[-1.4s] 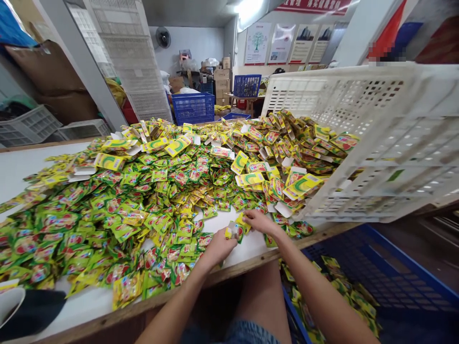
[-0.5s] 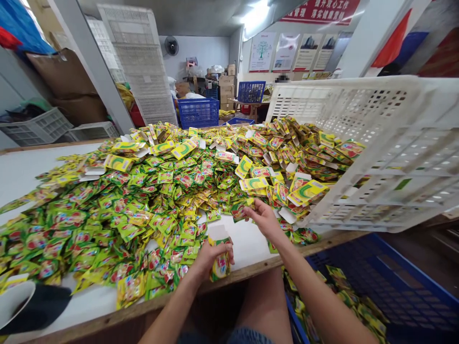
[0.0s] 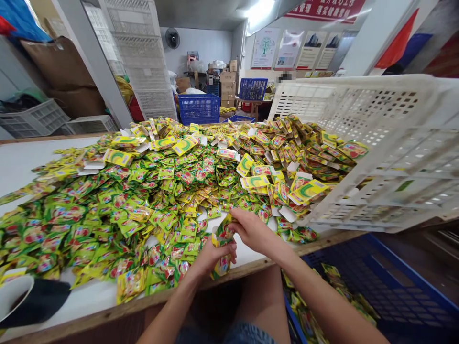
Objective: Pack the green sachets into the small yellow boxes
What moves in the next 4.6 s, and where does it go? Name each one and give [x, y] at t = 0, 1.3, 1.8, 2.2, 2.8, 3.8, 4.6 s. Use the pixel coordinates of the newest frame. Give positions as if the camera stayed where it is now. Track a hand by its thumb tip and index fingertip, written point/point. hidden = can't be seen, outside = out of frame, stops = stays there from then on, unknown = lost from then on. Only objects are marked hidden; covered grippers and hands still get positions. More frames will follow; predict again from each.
left hand: [237, 246]/[234, 245] [234, 250]/[228, 239] [226, 248]/[219, 229] [219, 246]/[215, 239] [213, 248]/[213, 245] [216, 246]/[218, 241] [215, 254]/[217, 251]
right hand: [233, 223]/[234, 226] [224, 242]/[222, 241] [221, 241]/[219, 239] [226, 242]/[224, 239] [223, 241]/[220, 243] [224, 241]/[220, 241] [253, 191]/[252, 180]

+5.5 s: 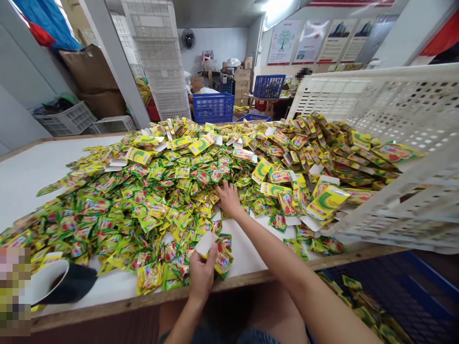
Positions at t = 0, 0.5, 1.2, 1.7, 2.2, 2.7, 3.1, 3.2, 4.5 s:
small yellow box: [214, 255] [215, 255] [210, 254] [213, 254] [219, 255] [225, 260] [225, 258] [228, 259] [238, 256]
bunch of green sachets: [221, 194] [233, 207] [242, 225] [258, 245] [251, 250] [248, 248] [248, 246] [250, 247] [242, 239]
left hand: [218, 246]/[215, 238] [217, 245]/[212, 236] [215, 245]/[211, 236] [218, 245]/[215, 236] [227, 250]/[225, 240] [233, 254]/[234, 243] [235, 252]/[236, 241] [238, 253]/[238, 242] [254, 254]/[251, 251]
right hand: [219, 201]/[215, 186] [228, 211]/[229, 209] [239, 235]/[241, 230] [257, 245]/[258, 242] [250, 259]/[248, 247] [255, 246]/[247, 236] [254, 243]/[249, 236] [253, 244]/[249, 239] [248, 239]/[242, 241]

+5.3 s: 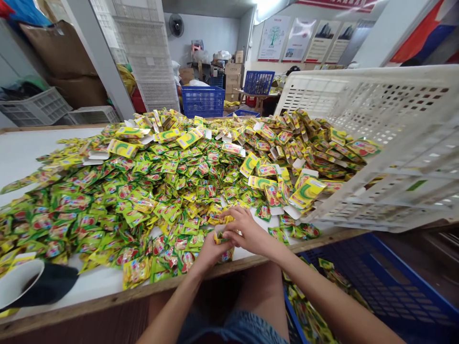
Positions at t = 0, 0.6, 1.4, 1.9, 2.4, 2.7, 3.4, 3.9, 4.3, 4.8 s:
small yellow box: [224, 246] [226, 247] [228, 245] [227, 248] [228, 248] [247, 245] hidden hidden hidden hidden
small yellow box: hidden hidden hidden hidden hidden hidden [246, 197] [203, 235] [204, 236] [211, 239]
bunch of green sachets: hidden hidden hidden hidden hidden hidden hidden [276, 234] [246, 219] [235, 226]
left hand: [237, 240]/[235, 234] [227, 244]/[216, 229] [227, 242]/[226, 234] [225, 240]/[228, 235] [225, 238]/[227, 234] [220, 243]/[218, 228] [213, 239]/[218, 229] [209, 238]/[208, 232] [209, 239]/[209, 233] [215, 241]/[217, 236]
right hand: [224, 234]/[224, 236] [223, 236]/[223, 239] [232, 237]/[229, 237] [233, 237]/[229, 235] [234, 235]/[231, 234] [258, 238]/[250, 239] [252, 236]/[246, 218] [272, 231]/[274, 229] [240, 222]/[244, 223] [231, 228]/[230, 226]

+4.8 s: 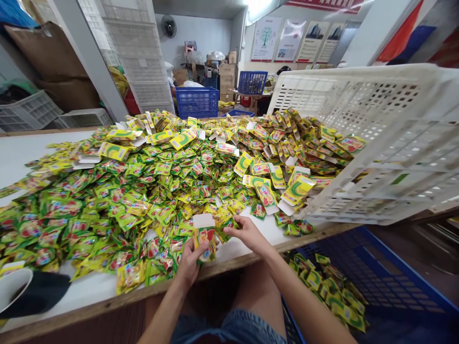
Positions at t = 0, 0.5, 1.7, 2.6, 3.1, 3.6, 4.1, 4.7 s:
small yellow box: [205, 240] [204, 242] [213, 249] [213, 247] [223, 241] [221, 245] [218, 248] [218, 248]
bunch of green sachets: [229, 226] [227, 221] [220, 225] [212, 229] hidden hidden hidden hidden
left hand: [209, 242]/[211, 237] [207, 241]/[213, 236] [219, 247]/[218, 243] [220, 248]/[218, 244] [220, 246]/[211, 229] [219, 245]/[217, 233] [215, 240]/[217, 237] [215, 239]/[218, 236]
right hand: [225, 228]/[224, 226] [226, 219]/[224, 223] [222, 230]/[218, 224] [212, 233]/[215, 232] [226, 237]/[227, 228] [226, 234]/[221, 236] [221, 238]/[217, 234] [222, 236]/[218, 235]

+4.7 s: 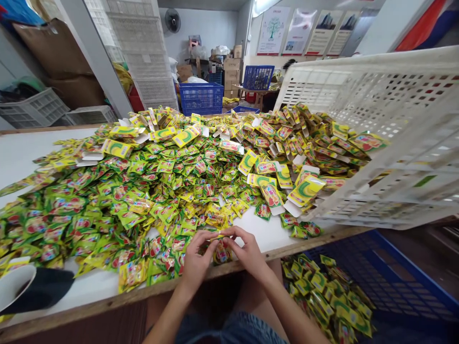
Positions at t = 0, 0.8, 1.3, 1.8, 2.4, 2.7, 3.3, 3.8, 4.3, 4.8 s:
small yellow box: [271, 195] [270, 192] [214, 252] [201, 243] [201, 242] [208, 229] [203, 240] [210, 246] [215, 246] [219, 247]
bunch of green sachets: hidden hidden hidden [231, 194] [233, 219] [235, 218] [231, 225] [234, 228] [221, 220] [216, 221]
left hand: [217, 240]/[221, 237] [214, 247]/[215, 243] [211, 246]/[213, 233] [201, 241]/[192, 225] [209, 239]/[205, 231] [215, 227]/[215, 221] [213, 235]/[210, 230] [222, 243]/[220, 234] [229, 241]/[225, 238] [229, 237]/[227, 234]
right hand: [225, 237]/[221, 235] [269, 206]/[280, 192] [226, 244]/[208, 235] [229, 192]/[235, 181] [230, 219]/[234, 214] [235, 216]/[238, 210] [235, 219]/[233, 217] [236, 223]/[235, 221] [224, 221]/[221, 222] [224, 227]/[216, 219]

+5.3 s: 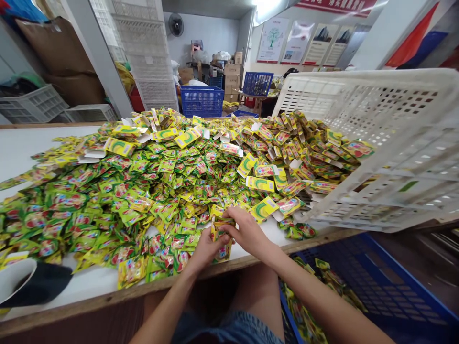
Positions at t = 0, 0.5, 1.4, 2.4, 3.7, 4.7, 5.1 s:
small yellow box: [263, 209] [263, 209] [263, 209] [263, 209] [193, 247] [204, 242] [207, 245]
bunch of green sachets: hidden hidden hidden hidden [213, 232] [233, 221] [211, 229]
left hand: [230, 236]/[230, 232] [227, 238]/[221, 223] [214, 235]/[213, 228] [218, 239]/[217, 231] [199, 241]/[194, 235] [214, 239]/[213, 234] [217, 239]/[216, 238]
right hand: [223, 226]/[223, 222] [229, 235]/[227, 228] [225, 229]/[222, 225] [233, 234]/[229, 234] [212, 233]/[214, 230] [230, 225]/[232, 216] [218, 225]/[212, 224]

